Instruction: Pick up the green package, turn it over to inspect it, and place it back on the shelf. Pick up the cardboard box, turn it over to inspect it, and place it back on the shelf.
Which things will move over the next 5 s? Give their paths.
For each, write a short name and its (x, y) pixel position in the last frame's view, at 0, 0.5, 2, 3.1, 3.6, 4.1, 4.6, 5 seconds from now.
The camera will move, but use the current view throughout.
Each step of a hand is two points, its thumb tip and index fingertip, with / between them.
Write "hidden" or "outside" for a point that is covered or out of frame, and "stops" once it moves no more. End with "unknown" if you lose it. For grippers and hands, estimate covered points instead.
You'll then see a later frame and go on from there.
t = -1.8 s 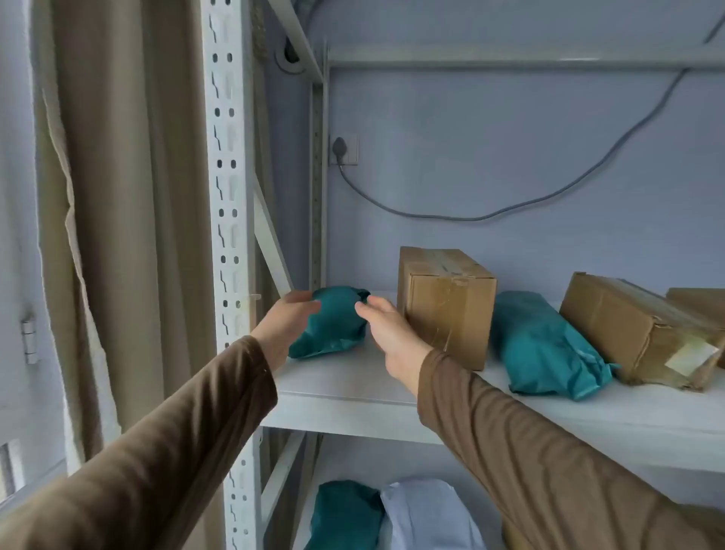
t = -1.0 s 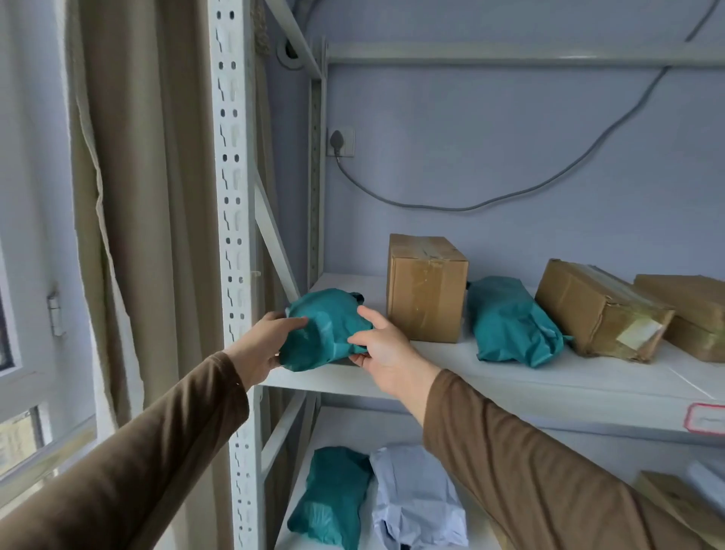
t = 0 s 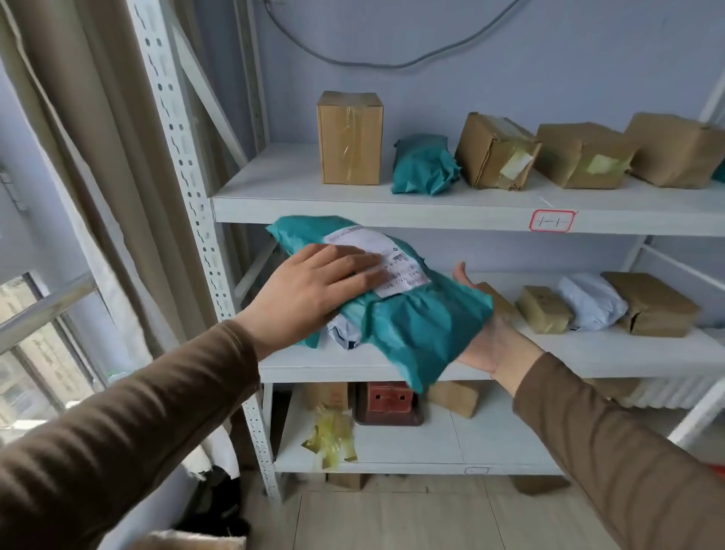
small green plastic package: (385, 295) (375, 257) (274, 152) (273, 160) stops
large cardboard box: (350, 137) (350, 137) (350, 137) (351, 161) (398, 338) (414, 353) (392, 337) (372, 330)
left hand: (357, 284)/(382, 266) (323, 262)/(313, 238) (263, 151)/(253, 143) (302, 175)/(318, 182) (327, 372)/(347, 348) (396, 402)/(357, 348) (345, 347)/(392, 365) (306, 354)/(362, 359)
right hand: (454, 261)/(402, 282) (398, 296)/(401, 272) (304, 137)/(297, 125) (391, 160)/(397, 178) (433, 394)/(433, 360) (492, 389)/(453, 383) (439, 365)/(440, 340) (420, 380)/(460, 319)

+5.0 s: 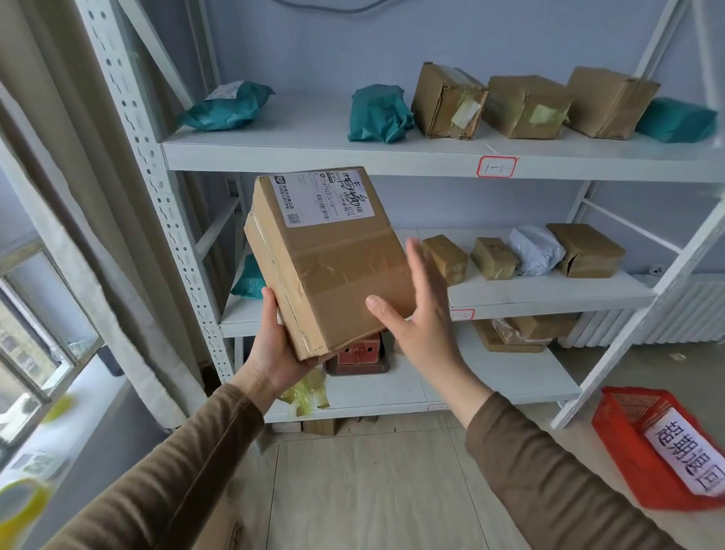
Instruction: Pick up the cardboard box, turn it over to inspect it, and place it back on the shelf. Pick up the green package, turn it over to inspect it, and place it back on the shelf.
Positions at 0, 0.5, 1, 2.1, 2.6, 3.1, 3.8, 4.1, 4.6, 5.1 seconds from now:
large cardboard box: (330, 261) (346, 276) (361, 223) (309, 96) (308, 92) (301, 95) stops
long green plastic package: (379, 113) (379, 113) (379, 113) (379, 113) (379, 113) (379, 113) (396, 136) (420, 203) (444, 263) (489, 308)
left hand: (269, 285)/(323, 291) (278, 276)/(309, 278) (305, 239)/(327, 233) (291, 56)/(279, 86) (287, 87)/(277, 86) (344, 75)/(341, 32) (376, 131)/(366, 125) (409, 186)/(417, 198) (460, 275)/(441, 257) (459, 303)/(490, 277)
right hand: (370, 293)/(406, 240) (398, 328)/(398, 297) (406, 234)/(404, 239) (332, 80)/(346, 88) (324, 90)/(342, 87) (391, 87)/(403, 70) (422, 155)/(435, 128) (478, 247)/(469, 196) (534, 260)/(498, 269) (578, 304)/(519, 316)

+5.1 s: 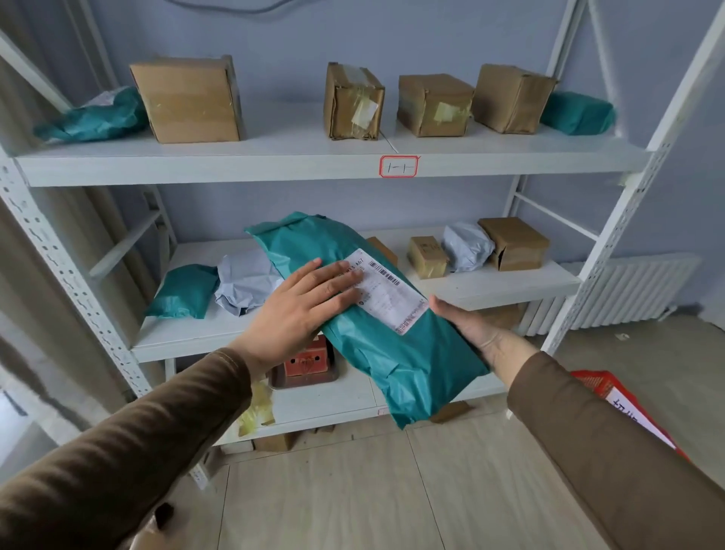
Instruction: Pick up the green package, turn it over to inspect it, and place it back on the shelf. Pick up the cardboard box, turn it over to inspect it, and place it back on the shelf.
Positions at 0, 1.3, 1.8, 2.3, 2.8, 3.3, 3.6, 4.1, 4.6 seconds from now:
long green plastic package: (372, 314) (294, 110) (289, 114) stops
battered taped cardboard box: (353, 101) (353, 101) (353, 101) (354, 100) (383, 78) (460, 206) (473, 262) (470, 262) (479, 253)
left hand: (338, 311)/(359, 283) (295, 112)/(289, 118) (286, 112)/(273, 111) (340, 62)/(330, 71) (360, 87)/(359, 82) (449, 219)/(425, 205) (474, 246)/(444, 235) (474, 248)/(454, 242) (482, 301)/(454, 230)
right hand: (429, 307)/(393, 321) (320, 132)/(325, 126) (312, 126)/(319, 121) (370, 84)/(379, 94) (407, 70)/(407, 86) (508, 231)/(470, 238) (525, 269)/(468, 285) (510, 274)/(495, 257) (511, 302)/(491, 263)

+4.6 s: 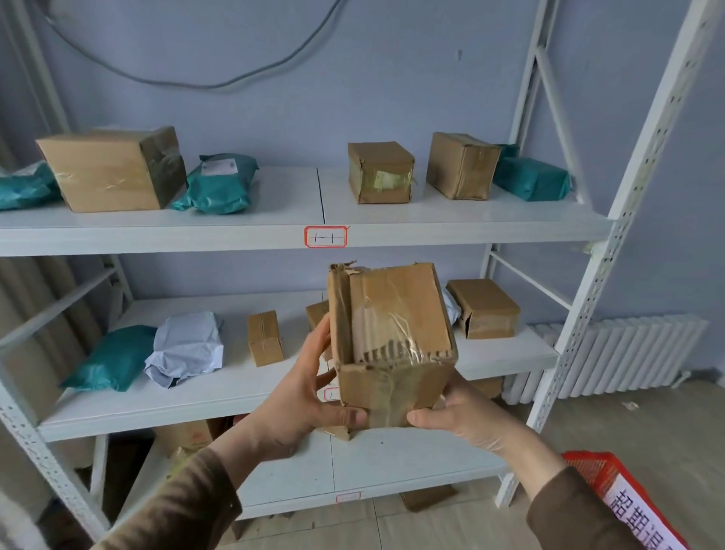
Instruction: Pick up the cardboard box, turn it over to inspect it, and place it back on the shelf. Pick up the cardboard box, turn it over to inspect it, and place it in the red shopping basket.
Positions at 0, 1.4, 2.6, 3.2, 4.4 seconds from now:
battered taped cardboard box: (391, 344) (357, 310) (299, 163) (306, 175) (306, 175)
cardboard box with handwritten label: (381, 172) (381, 172) (381, 172) (381, 172) (448, 235)
left hand: (368, 416)/(349, 321) (321, 322)/(353, 317) (282, 141)/(295, 158) (309, 115)/(300, 100) (408, 236)/(409, 242)
right hand: (399, 420)/(404, 356) (372, 373)/(411, 312) (311, 157)/(313, 166) (349, 136)/(356, 128) (502, 249)/(487, 246)

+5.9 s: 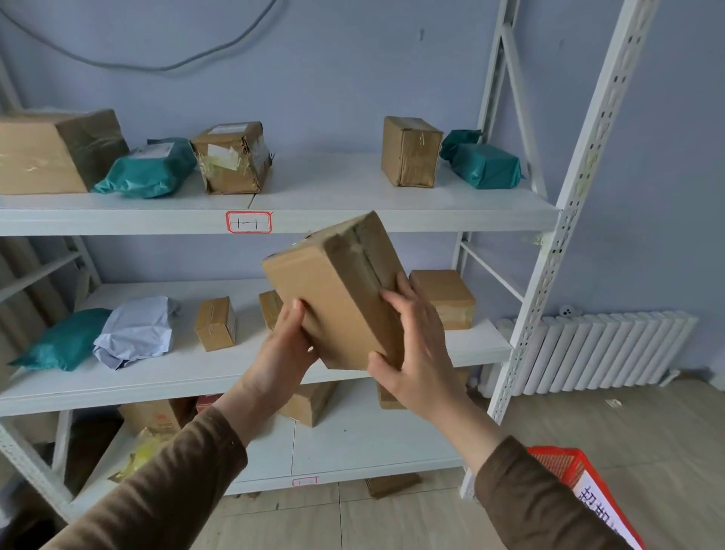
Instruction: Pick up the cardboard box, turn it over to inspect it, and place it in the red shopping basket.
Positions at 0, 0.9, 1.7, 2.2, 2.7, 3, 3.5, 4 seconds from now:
cardboard box with handwritten label: (340, 291) (353, 301) (349, 299) (410, 326) (485, 355) (534, 384) (654, 442) (641, 451)
left hand: (306, 302)/(319, 289) (312, 293)/(329, 299) (292, 304)/(324, 307) (369, 317)/(400, 325) (458, 346)/(472, 351) (503, 372)/(519, 382) (621, 430)/(627, 442) (630, 455)/(620, 452)
right hand: (371, 350)/(383, 293) (378, 313)/(386, 264) (382, 309)/(369, 307) (439, 333)/(430, 336) (513, 365)/(505, 367) (562, 394)/(550, 396) (690, 450)/(668, 452) (667, 458)/(655, 461)

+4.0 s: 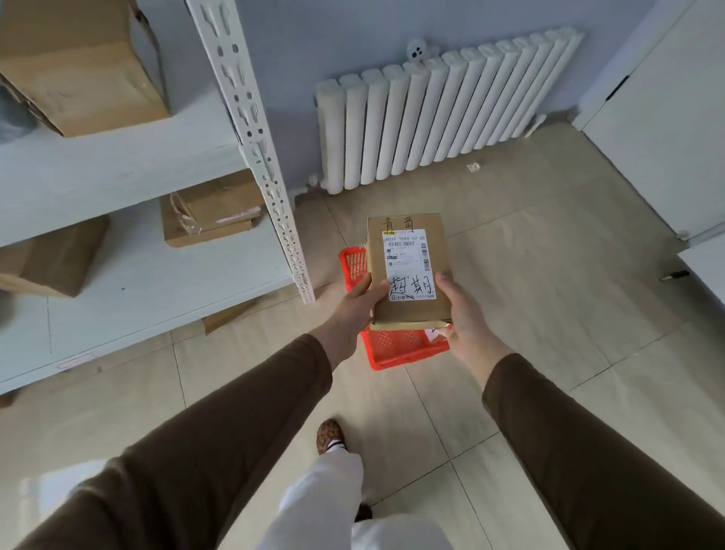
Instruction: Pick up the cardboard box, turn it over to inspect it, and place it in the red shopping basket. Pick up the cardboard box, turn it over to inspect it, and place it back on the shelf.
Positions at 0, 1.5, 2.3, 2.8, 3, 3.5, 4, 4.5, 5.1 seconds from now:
cardboard box with handwritten label: (408, 271) (376, 291) (382, 292) (379, 293) (379, 293) (379, 293) hidden hidden hidden
left hand: (389, 283)/(388, 274) (371, 308)/(361, 296) (384, 298)/(375, 289) (367, 230)/(346, 218) (321, 174)/(298, 157) unknown
right hand: (436, 274)/(427, 276) (393, 302)/(387, 297) (388, 288)/(390, 282) (385, 212)/(376, 204) (343, 143)/(328, 136) unknown

